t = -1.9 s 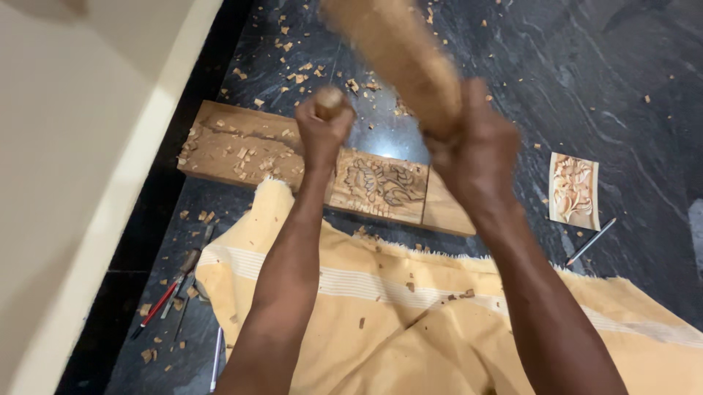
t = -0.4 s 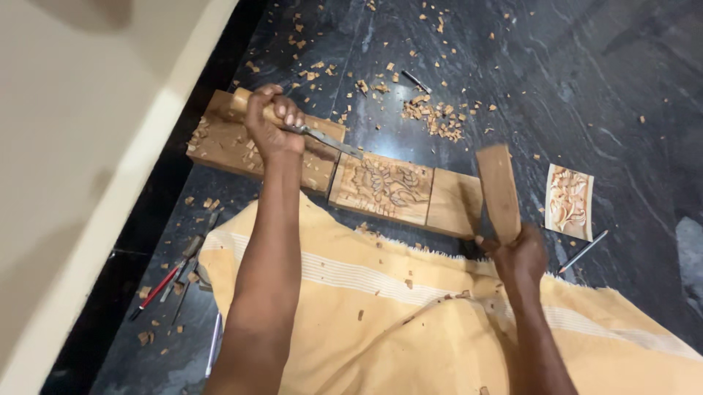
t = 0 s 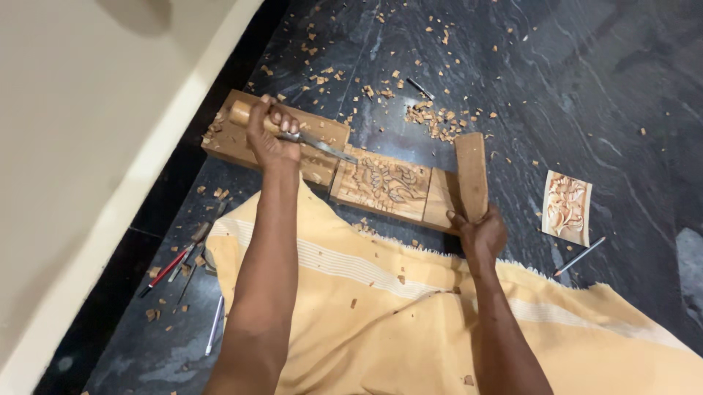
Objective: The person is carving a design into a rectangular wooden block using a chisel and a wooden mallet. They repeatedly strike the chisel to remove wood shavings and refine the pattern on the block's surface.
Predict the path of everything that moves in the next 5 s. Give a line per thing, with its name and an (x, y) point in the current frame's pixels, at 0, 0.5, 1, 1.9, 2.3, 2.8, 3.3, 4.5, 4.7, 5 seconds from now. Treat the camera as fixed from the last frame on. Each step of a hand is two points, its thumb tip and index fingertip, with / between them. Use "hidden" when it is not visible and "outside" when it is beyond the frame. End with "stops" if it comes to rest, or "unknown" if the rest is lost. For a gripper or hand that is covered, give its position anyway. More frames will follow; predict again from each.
wooden-handled chisel: (288, 133) (299, 105) (296, 109) (362, 106) (366, 109) (362, 105) (360, 107) (383, 113) (380, 113) (367, 111)
wooden mallet: (473, 182) (471, 184) (472, 180) (474, 177) (474, 177) (474, 177) (472, 177) (583, 66) (421, 79) (414, 83)
left hand: (262, 94)/(267, 102) (278, 68)/(284, 73) (292, 65)/(294, 62) (394, 81)/(386, 85) (397, 88)/(391, 91) (384, 80)/(379, 82) (389, 79)/(381, 83) (401, 118)/(399, 116) (397, 120)/(395, 117) (386, 111)/(384, 109)
right hand: (449, 215)/(474, 209) (449, 214)/(472, 210) (450, 210)/(473, 207) (451, 209)/(474, 207) (451, 209)/(473, 204) (450, 209)/(474, 205) (451, 208)/(475, 203) (521, 63)/(548, 77) (444, 122)/(460, 92) (454, 130)/(463, 105)

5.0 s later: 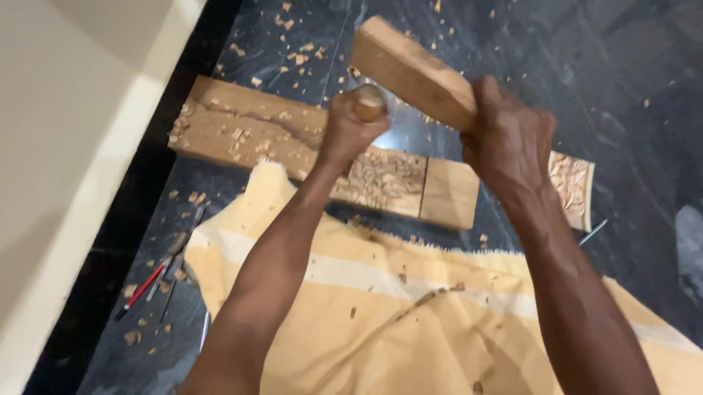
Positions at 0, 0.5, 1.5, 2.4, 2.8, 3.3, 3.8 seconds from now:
wooden-handled chisel: (366, 112) (335, 109) (381, 120) (392, 122) (409, 133) (406, 139) (319, 102)
wooden mallet: (421, 79) (502, 189) (463, 194) (462, 196) (675, 181) (507, 109) (476, 180)
left hand: (388, 112)/(386, 109) (365, 73)/(353, 76) (413, 126)/(404, 129) (421, 134)/(411, 136) (423, 148)/(418, 145) (416, 155)/(415, 148) (341, 74)/(335, 61)
right hand: (467, 134)/(478, 106) (470, 233)/(496, 218) (446, 237)/(471, 221) (446, 239)/(472, 223) (598, 173)/(625, 176) (475, 174)/(506, 161) (457, 219)/(483, 213)

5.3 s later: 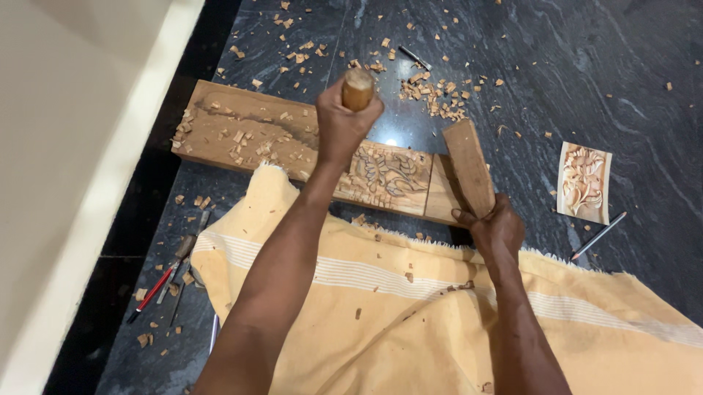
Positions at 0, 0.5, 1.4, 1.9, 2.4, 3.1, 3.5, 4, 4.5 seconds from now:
wooden-handled chisel: (355, 105) (367, 109) (361, 107) (346, 106) (319, 112) (372, 121) (374, 122) (379, 125) (396, 135)
wooden mallet: (470, 171) (403, 76) (600, 55) (413, 84) (459, 180) (456, 178) (455, 178) (454, 178) (520, 140)
left hand: (380, 97)/(376, 92) (385, 110)/(383, 98) (382, 109)/(380, 104) (367, 104)/(363, 94) (342, 92)/(346, 80) (391, 125)/(392, 115) (393, 125)/(396, 114) (398, 131)/(399, 119) (412, 147)/(410, 135)
right hand: (453, 212)/(482, 201) (454, 132)/(463, 105) (504, 100)/(574, 58) (459, 146)/(470, 120) (446, 225)/(476, 208) (442, 220)/(473, 206) (443, 221)/(471, 208) (442, 221)/(470, 207) (486, 198)/(520, 178)

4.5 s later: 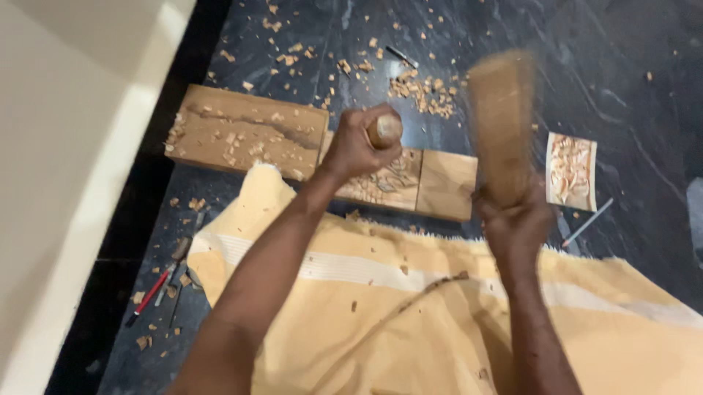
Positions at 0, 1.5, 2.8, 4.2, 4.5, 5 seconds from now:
wooden-handled chisel: (382, 132) (340, 87) (394, 118) (294, 98) (328, 110) (352, 119)
wooden mallet: (504, 132) (446, 180) (534, 130) (449, 177) stops
left hand: (399, 143)/(396, 131) (370, 73)/(359, 71) (407, 127)/(405, 114) (315, 63)/(302, 59) (350, 107)/(353, 93) (378, 118)/(372, 112)
right hand: (474, 191)/(506, 169) (431, 224)/(462, 207) (470, 183)/(501, 172) (434, 221)/(463, 209) stops

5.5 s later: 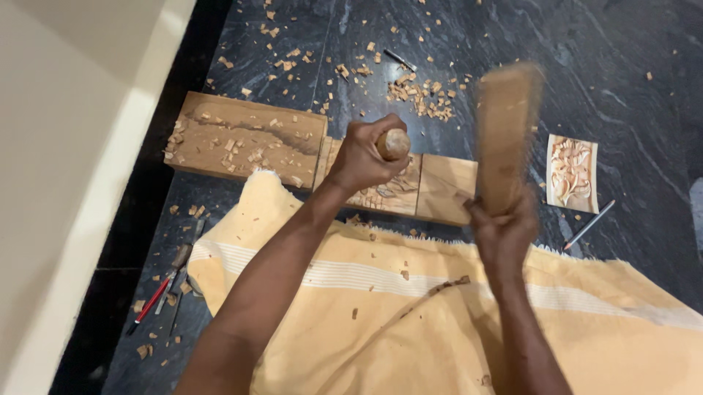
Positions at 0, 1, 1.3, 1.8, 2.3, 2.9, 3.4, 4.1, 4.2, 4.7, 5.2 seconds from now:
wooden-handled chisel: (391, 146) (299, 124) (296, 129) (299, 130) (305, 132) (309, 119) (301, 125) (295, 130) (296, 130) (300, 126) (304, 125)
wooden mallet: (505, 143) (450, 189) (440, 182) (440, 185) (441, 184) (446, 193) (418, 303) (452, 264) (452, 264) (452, 264) (434, 250)
paper picture of carving design: (572, 173) (572, 173) (572, 173) (572, 173) (572, 173) (572, 173) (572, 173) (533, 181) (512, 194) (500, 206) (500, 206)
left hand: (407, 151)/(403, 139) (319, 108)/(312, 96) (311, 110)/(307, 102) (311, 110)/(308, 101) (319, 110)/(313, 103) (328, 97)/(322, 94) (318, 100)/(313, 96) (306, 101)/(303, 97) (308, 101)/(303, 97) (311, 97)/(305, 92) (314, 100)/(311, 94)
right hand: (464, 194)/(496, 184) (432, 231)/(464, 213) (431, 226)/(459, 214) (431, 225)/(459, 216) (431, 225)/(460, 215) (433, 235)/(463, 221) (463, 336)/(466, 314) (523, 201)/(565, 195) (500, 217)/(547, 208) (493, 229)/(509, 230) (469, 279)/(483, 261)

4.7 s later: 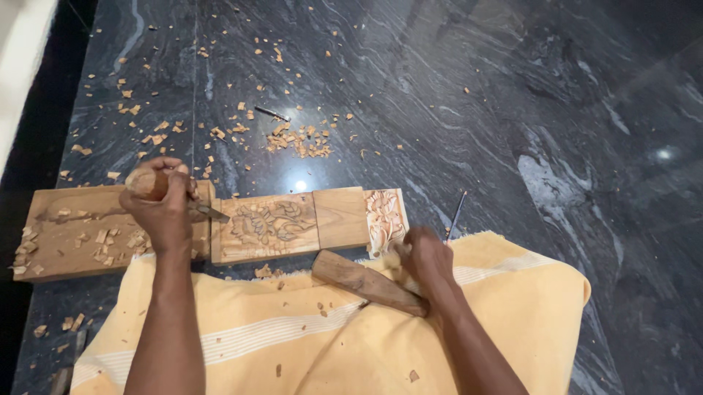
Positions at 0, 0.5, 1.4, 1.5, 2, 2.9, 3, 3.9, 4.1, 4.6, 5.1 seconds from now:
wooden-handled chisel: (176, 197) (180, 196) (185, 195) (186, 196) (194, 194) (166, 186) (162, 200) (191, 181) (175, 188) (160, 195) (168, 188)
wooden mallet: (369, 283) (345, 281) (335, 206) (335, 206) (343, 215) stops
left hand: (181, 167)/(173, 163) (187, 169)/(181, 164) (194, 169)/(186, 161) (196, 169)/(187, 162) (205, 171)/(200, 162) (139, 147)/(149, 146) (116, 162)/(128, 156) (203, 143)/(195, 142) (179, 148)/(173, 149) (140, 152)/(151, 164) (161, 156)/(158, 147)
right hand: (392, 245)/(406, 241) (382, 298)/(389, 277) (333, 244)/(351, 233) (333, 246)/(352, 234) (339, 252)/(358, 238) (342, 251)/(358, 245) stops

